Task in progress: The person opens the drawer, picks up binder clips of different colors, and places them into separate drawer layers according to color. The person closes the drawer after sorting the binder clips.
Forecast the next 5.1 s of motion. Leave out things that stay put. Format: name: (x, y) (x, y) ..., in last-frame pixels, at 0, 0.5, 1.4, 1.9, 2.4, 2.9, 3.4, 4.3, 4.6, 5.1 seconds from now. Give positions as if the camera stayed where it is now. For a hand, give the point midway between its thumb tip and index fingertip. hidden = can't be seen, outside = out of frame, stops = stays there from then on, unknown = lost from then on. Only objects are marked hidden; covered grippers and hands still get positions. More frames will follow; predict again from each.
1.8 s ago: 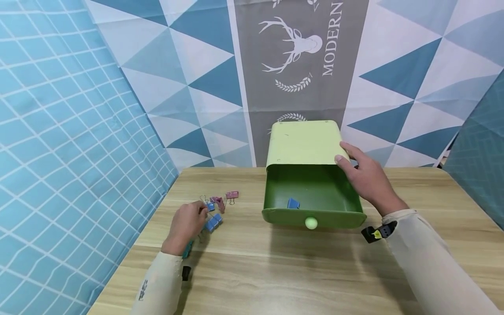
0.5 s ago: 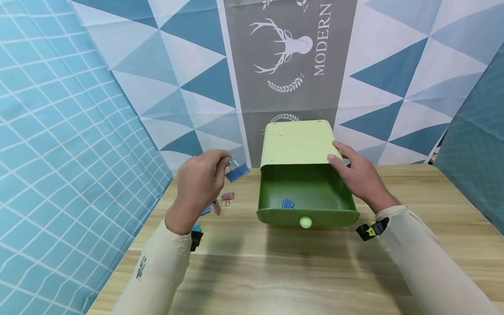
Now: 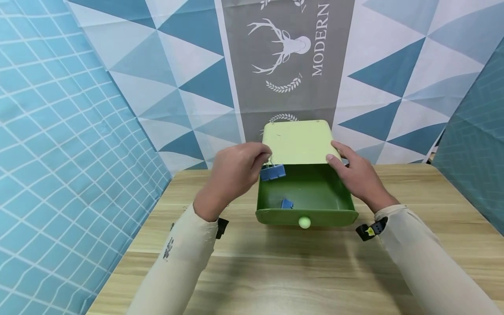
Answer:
large blue binder clip: (272, 172) (289, 180) (303, 191) (302, 191) (307, 204) stops
left hand: (265, 156) (285, 167) (303, 178) (302, 180) (304, 178) (287, 166) (252, 157) (211, 178) (205, 182) (195, 192)

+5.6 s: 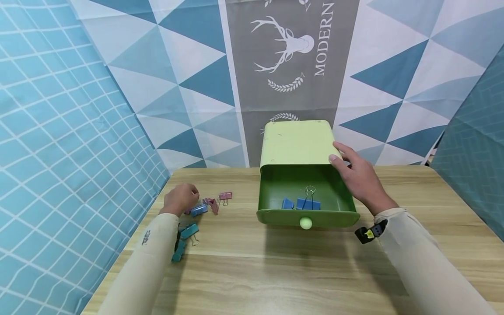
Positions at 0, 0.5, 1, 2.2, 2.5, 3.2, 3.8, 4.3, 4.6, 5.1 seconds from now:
blue binder clip: (199, 210) (198, 209) (202, 211) (205, 204) (206, 197) (215, 181) (243, 176) (264, 178) (271, 181) (281, 191)
left hand: (190, 196) (190, 196) (192, 199) (196, 191) (198, 181) (208, 166) (239, 157) (261, 161) (270, 164) (283, 175)

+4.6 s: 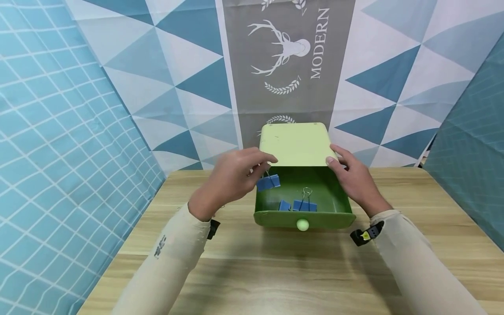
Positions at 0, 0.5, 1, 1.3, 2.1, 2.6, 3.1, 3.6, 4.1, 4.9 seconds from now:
blue binder clip: (269, 183) (279, 193) (280, 191) (278, 190) (277, 197) stops
left hand: (268, 166) (280, 177) (280, 176) (278, 175) (275, 174) (274, 202) (292, 235) (302, 245) (308, 232) (307, 216)
right hand: (328, 150) (327, 151) (328, 150) (328, 150) (328, 150) (328, 149) (327, 145) (324, 143) (322, 140) unknown

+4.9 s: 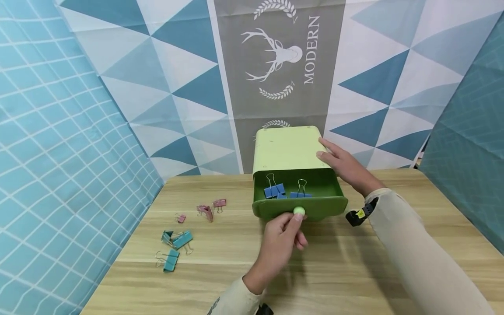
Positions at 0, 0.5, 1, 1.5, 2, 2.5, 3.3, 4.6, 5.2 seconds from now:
green top drawer with round knob: (299, 199) (295, 187) (293, 181) stops
green middle drawer with round knob: hidden (301, 199) (301, 199) (301, 199) (301, 199) (295, 196) (296, 198) (299, 215) (300, 225)
left hand: (302, 219) (297, 201) (295, 191) (295, 188) (288, 196) (291, 204) (294, 206) (300, 233) (304, 250)

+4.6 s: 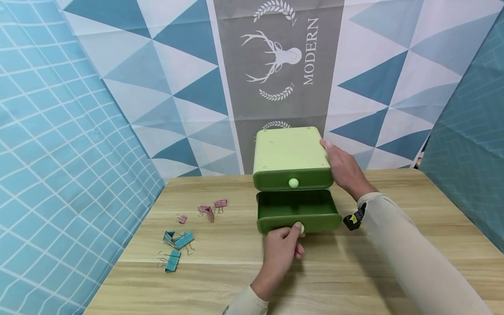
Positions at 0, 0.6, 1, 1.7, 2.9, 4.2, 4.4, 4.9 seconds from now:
green middle drawer with round knob: (298, 215) (300, 225) stops
left hand: (300, 233) (305, 250) (304, 255) (297, 270) (209, 244) (172, 234) (174, 238) (178, 239)

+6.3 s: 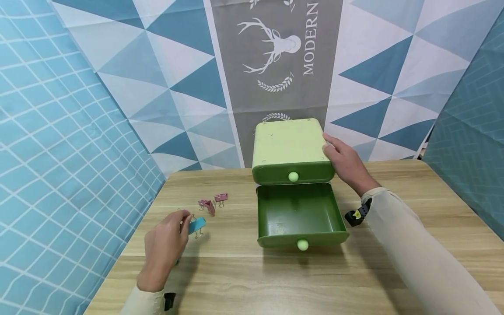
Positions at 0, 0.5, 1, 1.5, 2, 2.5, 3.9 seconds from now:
teal binder clip: (196, 226) (217, 214) (249, 200) (271, 199) (279, 199) (282, 203) (284, 207)
left hand: (184, 218) (204, 205) (238, 189) (264, 188) (273, 190) (275, 195) (275, 205)

